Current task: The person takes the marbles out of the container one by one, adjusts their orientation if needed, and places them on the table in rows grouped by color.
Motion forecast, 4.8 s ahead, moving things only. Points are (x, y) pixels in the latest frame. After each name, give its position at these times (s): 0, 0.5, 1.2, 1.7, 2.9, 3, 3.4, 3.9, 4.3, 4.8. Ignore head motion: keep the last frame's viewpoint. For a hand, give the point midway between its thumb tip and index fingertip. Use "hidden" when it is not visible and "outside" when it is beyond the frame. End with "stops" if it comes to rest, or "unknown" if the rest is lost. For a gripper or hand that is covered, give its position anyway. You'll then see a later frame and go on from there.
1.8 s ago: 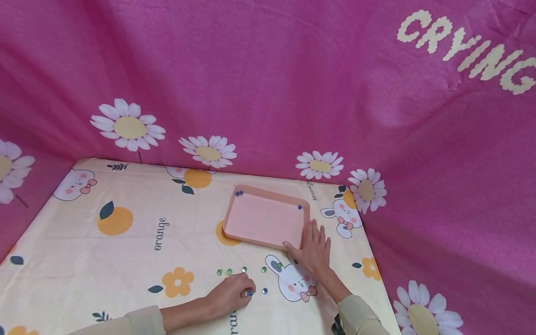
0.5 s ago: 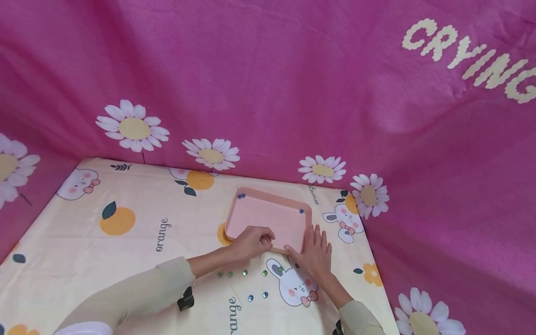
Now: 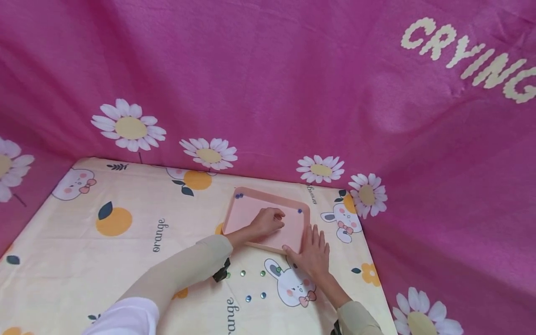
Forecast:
blue glass marble: (300, 210) (300, 210) (300, 210) (300, 210) (299, 214) (298, 215) (293, 217) (266, 231) (246, 250) (230, 288)
left hand: (287, 217) (296, 213) (302, 209) (303, 211) (302, 214) (302, 215) (298, 216) (273, 231) (253, 248) (240, 283)

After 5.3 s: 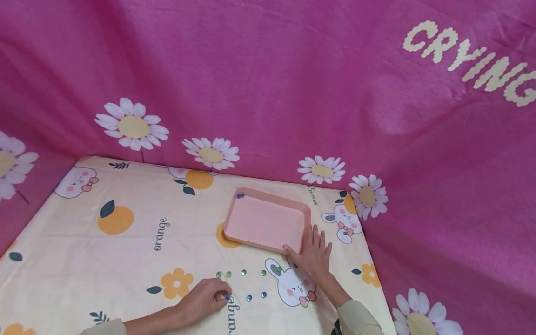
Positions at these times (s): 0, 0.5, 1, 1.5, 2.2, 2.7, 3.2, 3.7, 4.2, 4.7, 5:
left hand: (238, 293) (238, 292) (239, 293) (238, 232) (236, 216) stops

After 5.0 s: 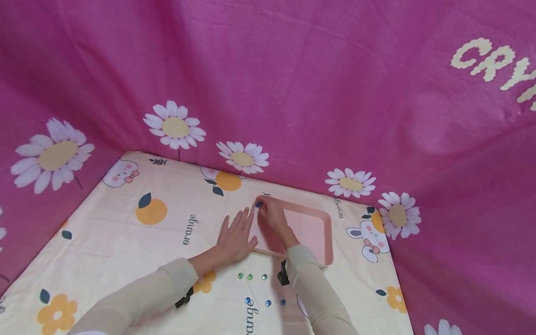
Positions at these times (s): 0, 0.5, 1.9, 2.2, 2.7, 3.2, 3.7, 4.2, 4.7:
blue glass marble: (261, 204) (262, 205) (265, 236) (254, 263) (242, 287) (241, 292) (238, 293) stops
right hand: (262, 203) (264, 202) (266, 233) (257, 257) (246, 282) (245, 286) (242, 289) (240, 291) (241, 285)

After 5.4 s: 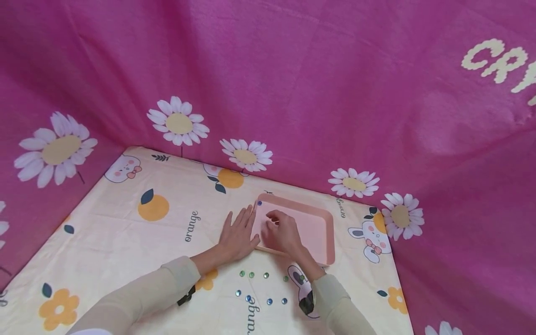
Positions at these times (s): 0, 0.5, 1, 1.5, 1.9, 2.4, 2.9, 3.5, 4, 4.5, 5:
blue glass marble: (260, 203) (260, 203) (259, 204) (263, 208) (267, 218) (249, 258) (230, 281) (226, 286) stops
right hand: (270, 216) (265, 201) (262, 202) (266, 207) (269, 216) (252, 253) (234, 278) (232, 281) (233, 283) (231, 282) (239, 269)

